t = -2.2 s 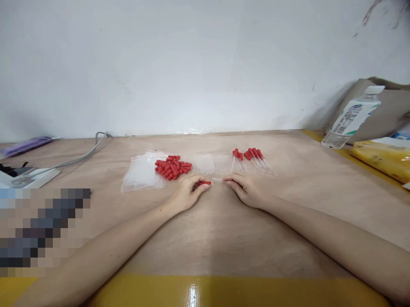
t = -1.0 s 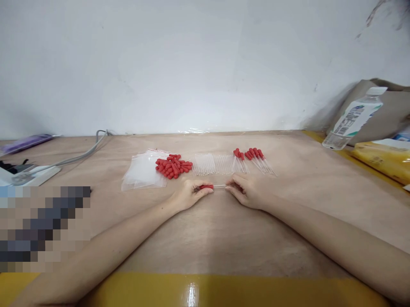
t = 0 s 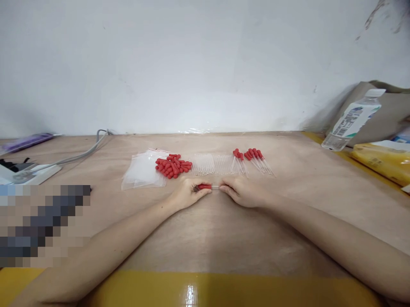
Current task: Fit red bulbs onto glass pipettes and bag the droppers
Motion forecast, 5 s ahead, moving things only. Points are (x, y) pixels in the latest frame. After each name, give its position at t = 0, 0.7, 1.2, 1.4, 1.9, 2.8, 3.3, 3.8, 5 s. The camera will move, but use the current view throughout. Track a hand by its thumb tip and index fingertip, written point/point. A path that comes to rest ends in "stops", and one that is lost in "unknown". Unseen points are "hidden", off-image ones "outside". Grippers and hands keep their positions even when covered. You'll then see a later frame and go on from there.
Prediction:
red rubber bulb: (205, 186) (259, 154) (259, 154) (259, 154) (259, 154) (259, 154) hidden hidden hidden
glass pipette: (220, 187) (265, 163) hidden hidden hidden hidden hidden hidden hidden
red rubber bulb: hidden hidden hidden hidden hidden hidden hidden (175, 157) (197, 174)
glass pipette: hidden hidden hidden hidden hidden hidden (245, 158) (220, 183) (221, 177)
left hand: (211, 190)/(213, 184) (210, 188)/(211, 184) (209, 188)/(211, 185) (209, 188)/(211, 185) (209, 189)/(211, 185) (209, 189)/(211, 186) (209, 188)/(211, 185) (183, 155)/(182, 157) (202, 180)/(204, 171)
right hand: (222, 187)/(225, 194) (256, 158)/(263, 164) (243, 169)/(249, 173) (246, 169)/(250, 171) (251, 169)/(255, 176) (249, 165)/(252, 172) (245, 162)/(248, 168) (230, 186)/(232, 186) (229, 178)/(223, 178)

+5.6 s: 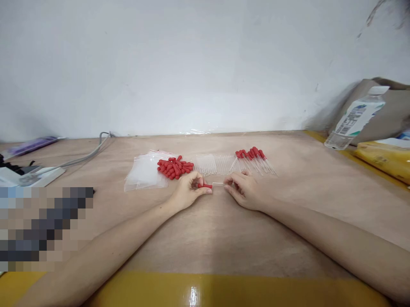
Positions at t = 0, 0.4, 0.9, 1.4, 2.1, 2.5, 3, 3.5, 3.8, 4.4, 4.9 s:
left hand: (213, 190)/(200, 186) (213, 188)/(205, 183) (212, 189)/(215, 189) (213, 190)/(215, 189) (212, 188)/(213, 186) (213, 190)/(215, 189) (213, 190)/(214, 186) (214, 192)/(214, 189) (214, 192)/(216, 188) stops
right hand: (228, 186)/(226, 187) (228, 187)/(227, 186) (227, 186)/(224, 190) (231, 185)/(222, 188) (229, 183)/(222, 185) (227, 185)/(221, 189) (226, 185)/(228, 193) (225, 188)/(226, 194) (223, 186)/(227, 199) (225, 189)/(224, 193) (221, 190)/(223, 199)

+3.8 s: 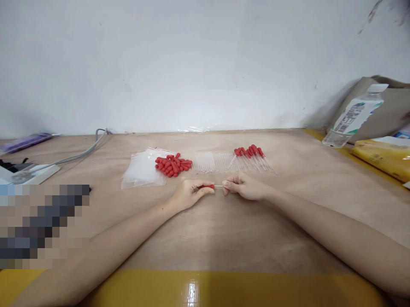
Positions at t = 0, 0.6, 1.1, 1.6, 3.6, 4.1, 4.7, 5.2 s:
red rubber bulb: (209, 187) (206, 186) (207, 188) (228, 151) hidden hidden hidden hidden
glass pipette: (223, 187) (221, 186) (221, 188) (238, 163) hidden hidden hidden hidden
glass pipette: hidden hidden hidden hidden hidden hidden (240, 154) (224, 177)
left hand: (213, 190)/(215, 186) (213, 190)/(214, 187) (213, 192)/(216, 188) (208, 184)/(206, 167) (209, 185)/(210, 182) (209, 186)/(210, 183) (208, 185)/(209, 184) (189, 163)/(190, 161)
right hand: (222, 184)/(225, 197) (224, 187)/(223, 190) (219, 188)/(222, 197) (238, 165)/(237, 171) (246, 153)/(253, 155) (244, 160)/(247, 162) (238, 155)/(244, 162) (231, 179)/(227, 180)

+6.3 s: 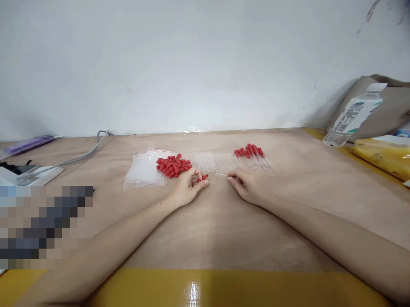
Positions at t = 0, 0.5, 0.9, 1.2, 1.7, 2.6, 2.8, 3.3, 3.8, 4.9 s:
red rubber bulb: (204, 177) (206, 179) (209, 186) (210, 187) (207, 182) (208, 185) (218, 168) hidden hidden hidden
glass pipette: (225, 176) (221, 180) (222, 184) (223, 184) (222, 182) (222, 185) (233, 173) hidden hidden hidden
glass pipette: hidden hidden hidden hidden hidden hidden hidden hidden (238, 165) (226, 168)
left hand: (209, 182)/(201, 181) (211, 183)/(211, 182) (213, 189)/(215, 192) (214, 190)/(216, 193) (213, 187)/(213, 184) (213, 188)/(216, 184) (210, 184)/(212, 176) (210, 186)/(213, 184) (210, 186)/(213, 184) (170, 154)/(172, 154)
right hand: (231, 178)/(228, 179) (225, 183)/(222, 185) (226, 185)/(222, 188) (227, 184)/(223, 189) (228, 183)/(225, 183) (224, 185)/(226, 191) (234, 173)/(233, 177) (246, 155)/(252, 163) (237, 164)/(243, 170) (232, 172)/(226, 168)

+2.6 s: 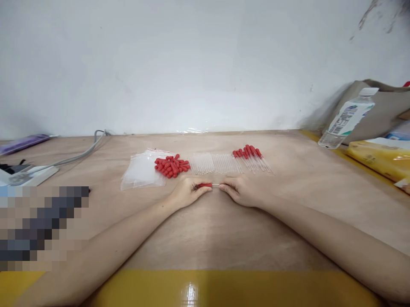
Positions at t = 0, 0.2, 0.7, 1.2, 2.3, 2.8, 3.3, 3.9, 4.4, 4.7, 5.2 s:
red rubber bulb: (206, 185) (216, 169) hidden hidden hidden hidden hidden hidden hidden hidden hidden
glass pipette: (220, 185) (231, 173) hidden hidden hidden hidden hidden hidden hidden hidden hidden
red rubber bulb: hidden hidden hidden hidden hidden (163, 150) (206, 175) (208, 180) (207, 183) stops
glass pipette: hidden hidden hidden (236, 166) (224, 169) (224, 171) (224, 173) (222, 180) (221, 182) (222, 181) (220, 185)
left hand: (211, 188)/(213, 184) (208, 185)/(210, 177) (208, 186)/(211, 185) (208, 186)/(211, 185) (168, 154)/(170, 154) (172, 154)/(171, 154) (210, 180)/(210, 176) (212, 182)/(213, 182) (213, 186)/(213, 183) (212, 184)/(213, 182) (212, 188)/(213, 186)
right hand: (222, 186)/(223, 192) (232, 173)/(231, 178) (244, 156)/(250, 164) (235, 165)/(240, 171) (230, 173)/(224, 169) (230, 175)/(224, 173) (230, 175)/(225, 174) (225, 182)/(220, 183) (227, 183)/(221, 183) (227, 182)/(224, 184) (223, 184)/(220, 188)

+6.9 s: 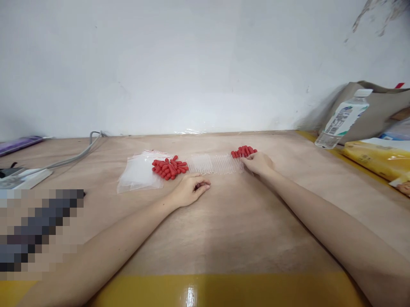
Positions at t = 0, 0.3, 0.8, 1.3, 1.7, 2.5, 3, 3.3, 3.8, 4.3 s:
red rubber bulb: hidden hidden hidden hidden (173, 159) (195, 175) (203, 181) (204, 184) (206, 191) (205, 192)
glass pipette: hidden hidden (234, 165) (232, 167) (230, 169) (227, 170) (221, 180) (219, 186) (221, 191) (220, 190)
left hand: (208, 186)/(212, 185) (208, 186)/(212, 185) (208, 186)/(211, 185) (189, 159)/(189, 160) (179, 160)/(176, 158) (202, 176)/(197, 174) (205, 183)/(207, 181) (208, 186)/(209, 186) (211, 194)/(212, 195) (211, 194)/(211, 192)
right hand: (242, 158)/(247, 166) (240, 158)/(245, 162) (237, 162)/(238, 166) unknown

